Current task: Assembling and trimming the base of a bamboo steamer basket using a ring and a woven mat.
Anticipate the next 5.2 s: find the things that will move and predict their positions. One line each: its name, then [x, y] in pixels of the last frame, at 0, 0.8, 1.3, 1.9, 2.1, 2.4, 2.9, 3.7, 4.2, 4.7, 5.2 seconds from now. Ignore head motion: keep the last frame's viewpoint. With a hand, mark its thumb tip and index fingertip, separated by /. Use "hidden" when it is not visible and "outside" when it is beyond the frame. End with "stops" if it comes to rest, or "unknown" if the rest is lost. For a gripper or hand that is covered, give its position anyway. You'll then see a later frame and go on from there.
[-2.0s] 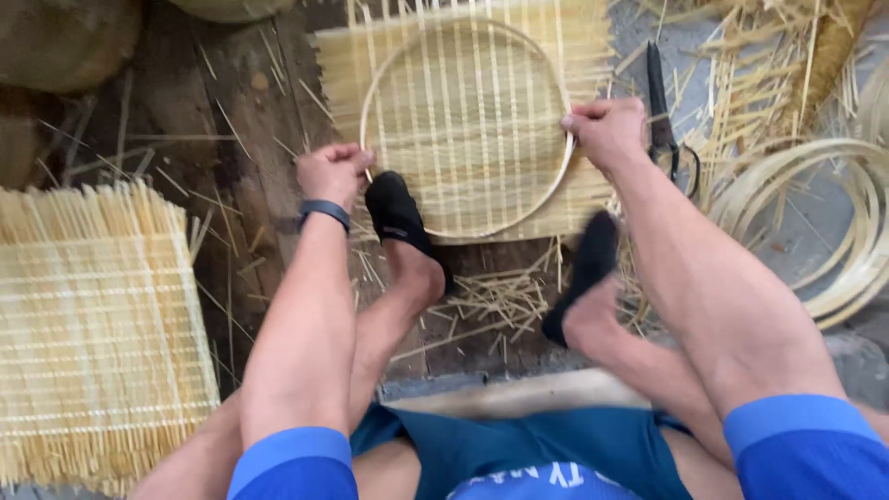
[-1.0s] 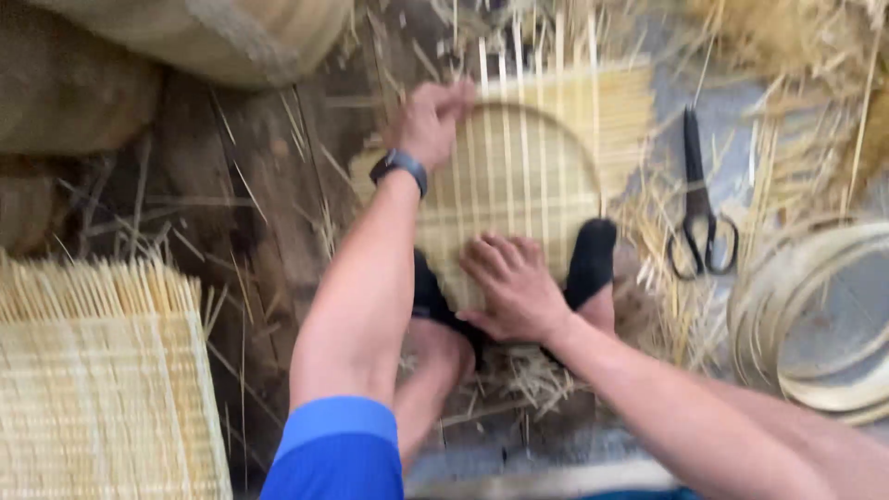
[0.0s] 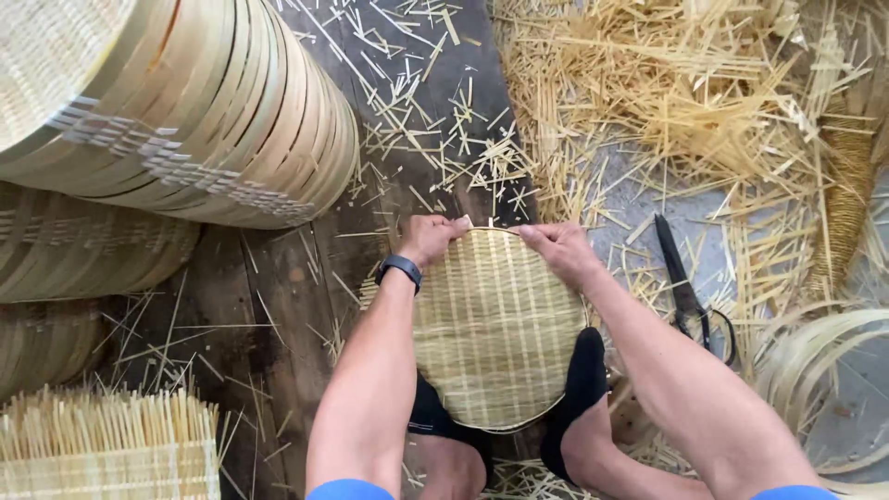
thin bamboo ring: [496, 329] [491, 349] [459, 399] [459, 399] [486, 334] [479, 346] [494, 350] [496, 328] [522, 334] [506, 354] [506, 355]
woven bamboo mat: [496, 329] [489, 355] [459, 399] [459, 399] [486, 334] [479, 346] [493, 346] [499, 328] [522, 334] [510, 351] [509, 355]
round dark wooden mold: hidden hidden hidden hidden hidden hidden [493, 344] [491, 325] [516, 332] [502, 350] [502, 350]
black scissors: [686, 294] [686, 294] [686, 294] [686, 294] [686, 294] [686, 294] [686, 294] [686, 294] [686, 294] [666, 315] [627, 348]
left hand: [467, 226]/[458, 241] [393, 284]/[401, 286] [366, 328]/[349, 323] [360, 346]/[343, 332] [402, 304]/[394, 305] [352, 322]/[374, 308] [370, 319]/[387, 302] [477, 335]/[415, 315] [488, 345]/[452, 298] [543, 364]/[507, 308] [541, 363]/[518, 310]
right hand: [521, 233]/[511, 234] [401, 273]/[427, 253] [600, 348]/[602, 315] [618, 368]/[619, 345] [569, 322]/[575, 319] [587, 317]/[593, 323] [616, 325]/[586, 328] [501, 320]/[472, 278] [566, 322]/[580, 284] [665, 346]/[662, 350] [632, 375]/[657, 357]

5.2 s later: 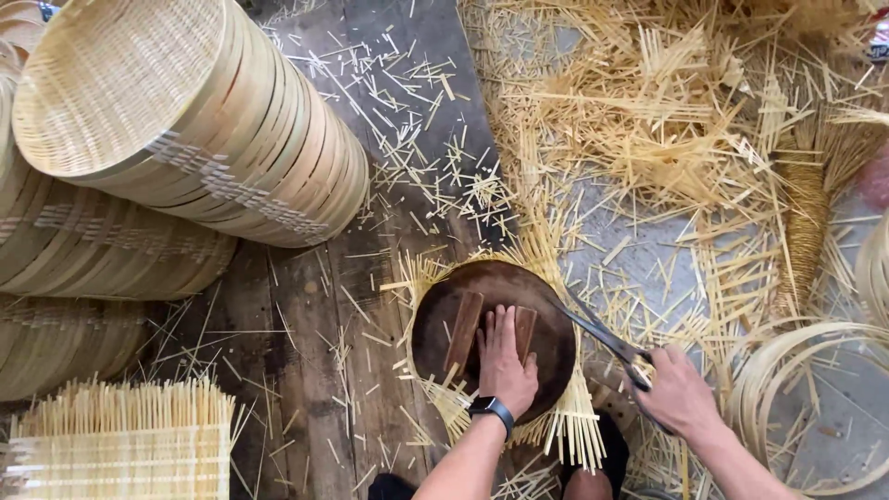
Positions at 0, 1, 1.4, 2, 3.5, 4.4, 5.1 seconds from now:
woven bamboo mat: [497, 343] [491, 338] [490, 343] [486, 339] [472, 335] [475, 339] [479, 341]
round dark wooden mold: [495, 343] [490, 335] [491, 341] [490, 337] [478, 344] stops
black scissors: [618, 347] [566, 291] [577, 287] [558, 277] [565, 285] [556, 283] [544, 285]
left hand: [531, 356]/[508, 306] [518, 365]/[513, 308] [503, 376]/[522, 325] [485, 379]/[516, 348] [521, 375]/[473, 312] [486, 390]/[492, 330] [482, 391]/[507, 351]
right hand: [623, 373]/[650, 357] [591, 305]/[613, 290] [591, 302]/[613, 281] [586, 287]/[598, 276] [598, 282]/[597, 285] [590, 285]/[596, 284] [580, 279]/[593, 280]

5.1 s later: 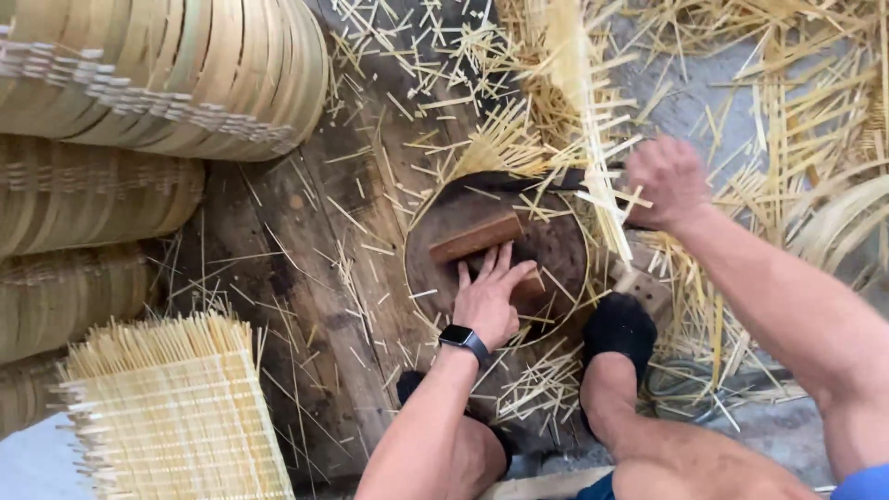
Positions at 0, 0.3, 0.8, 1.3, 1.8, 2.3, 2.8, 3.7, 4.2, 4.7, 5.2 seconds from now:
thin bamboo ring: [496, 261] [494, 262] [495, 264] [495, 273] [503, 292] [507, 285] [507, 283] [503, 248] [502, 235] [449, 239] [496, 223]
woven bamboo mat: [496, 258] [494, 260] hidden hidden hidden hidden hidden hidden hidden hidden [493, 220]
round dark wooden mold: [496, 261] [494, 262] [494, 264] [494, 274] [502, 292] [506, 283] [507, 284] [502, 253] [500, 241] [454, 244] [519, 243]
black scissors: [572, 181] [596, 183] [577, 180] [567, 176] [693, 111] stops
left hand: [504, 308]/[530, 264] [497, 313]/[525, 275] [486, 324]/[518, 300] [480, 331]/[510, 316] [470, 200]/[462, 199] [511, 195]/[497, 197] [418, 261]/[413, 263] [431, 290]/[432, 296] [493, 324]/[483, 326] [409, 290]/[408, 279] [468, 281]/[431, 231]
right hand: [619, 167]/[635, 166] [632, 169]/[644, 169] [640, 186]/[646, 173] [608, 167]/[626, 165] [659, 204]/[666, 177] [574, 242]/[584, 244] [585, 266]/[592, 265] [591, 240]/[600, 237] [586, 258]/[595, 256] [450, 257]/[469, 227] [527, 244]/[522, 225]

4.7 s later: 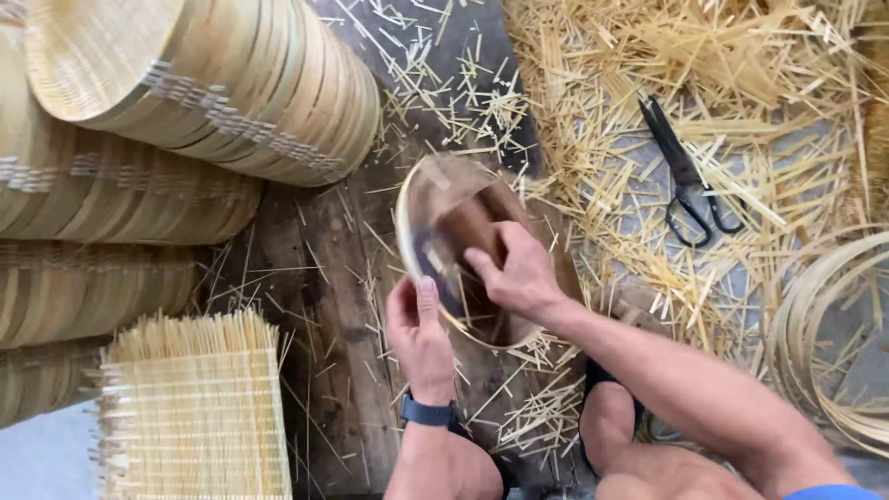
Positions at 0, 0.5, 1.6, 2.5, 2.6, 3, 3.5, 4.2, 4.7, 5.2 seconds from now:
thin bamboo ring: [469, 250] [516, 223] [502, 267] [115, 18] [73, 31] [99, 43] hidden hidden hidden hidden
woven bamboo mat: hidden [513, 220] [502, 267] [115, 18] [73, 31] [99, 43] hidden hidden hidden hidden
round dark wooden mold: [475, 250] [532, 244] [598, 269] [514, 263] [514, 263] [514, 263] [514, 263] [514, 263] hidden hidden
woven bamboo mat: [195, 414] [195, 414] [195, 414] [195, 414] [195, 414] [195, 414] [173, 419] [248, 284] [505, 245] [522, 250]
left hand: [431, 289]/[429, 284] [489, 266]/[461, 228] [529, 259]/[509, 231] [176, 42]/[205, 27] [149, 41]/[168, 34] [154, 63]/[157, 51] [280, 336]/[222, 303] [252, 362]/[265, 349] [476, 308]/[468, 288] [434, 283]/[427, 277]
right hand: [469, 265]/[487, 242] [536, 262]/[532, 249] [619, 316]/[626, 334] [618, 326]/[622, 327] [618, 326]/[621, 327] [617, 325]/[624, 332] [625, 292]/[624, 317] [600, 282]/[594, 300] [599, 250]/[603, 238] [650, 249]/[658, 240]

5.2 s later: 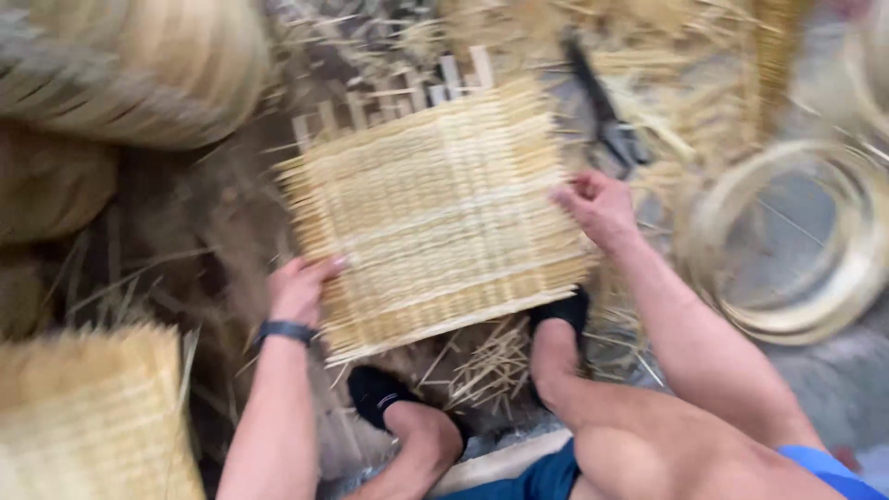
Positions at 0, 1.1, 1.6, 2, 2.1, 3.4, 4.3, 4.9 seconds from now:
woven bamboo mat: [438, 215] [439, 219] [439, 219] [439, 219] [439, 219] [439, 219] [439, 219] [422, 191]
thin bamboo ring: hidden [852, 258] outside [457, 173] [442, 184] [427, 209] [439, 210] [430, 205]
left hand: [341, 262]/[332, 255] [313, 244]/[242, 246] [387, 197]/[350, 146] [274, 206]/[309, 204] [272, 212]/[305, 211] [344, 239]/[332, 228] [357, 242]/[345, 239] [355, 207]/[335, 195]
right hand: [561, 201]/[566, 191] [775, 283]/[787, 275] outside [647, 43]/[604, 109] [605, 65]/[573, 119] [513, 169]/[518, 153] [520, 168]/[527, 159] [474, 211]/[484, 179]

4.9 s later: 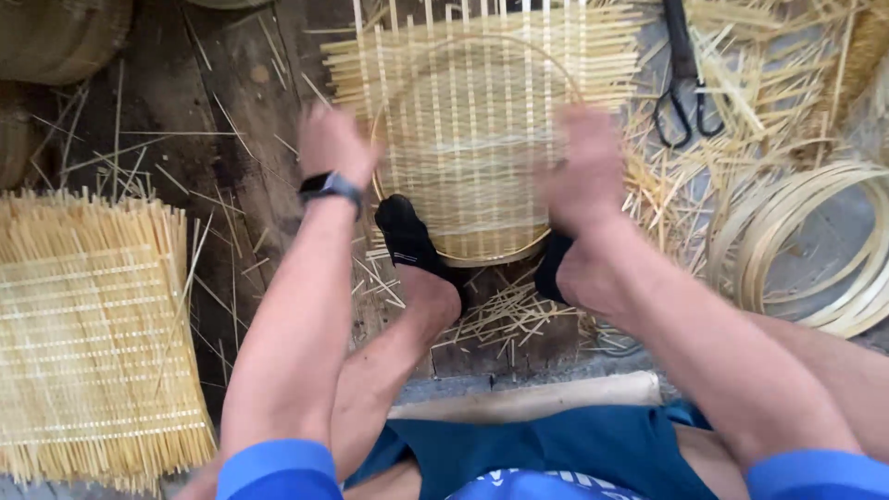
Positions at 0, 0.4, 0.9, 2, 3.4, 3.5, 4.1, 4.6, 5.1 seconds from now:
black scissors: [683, 69] [683, 69] [683, 69] [683, 69] [683, 69] [683, 69] [683, 69] [661, 82] [649, 151]
woven bamboo mat: [479, 132] [488, 122] [495, 159] [476, 184] [493, 173] [496, 175] [498, 187] [500, 185] [491, 185]
thin bamboo ring: [479, 150] [491, 139] [494, 160] [476, 184] [493, 177] [496, 178] [498, 190] [494, 187] [485, 188]
left hand: [391, 133]/[370, 114] [447, 38]/[454, 20] [464, 49]/[449, 72] [359, 96]/[365, 111] [398, 166]/[389, 154] [480, 196]/[462, 174] [513, 252]/[522, 227] [538, 216]/[488, 159] [542, 211]/[482, 158]
right hand: [527, 167]/[546, 134] [453, 211]/[447, 170] [501, 37]/[498, 42] [595, 68]/[583, 58] [614, 150]/[606, 135] [569, 152]/[572, 110] [503, 178]/[473, 137] [642, 138]/[663, 119] [637, 211]/[634, 198]

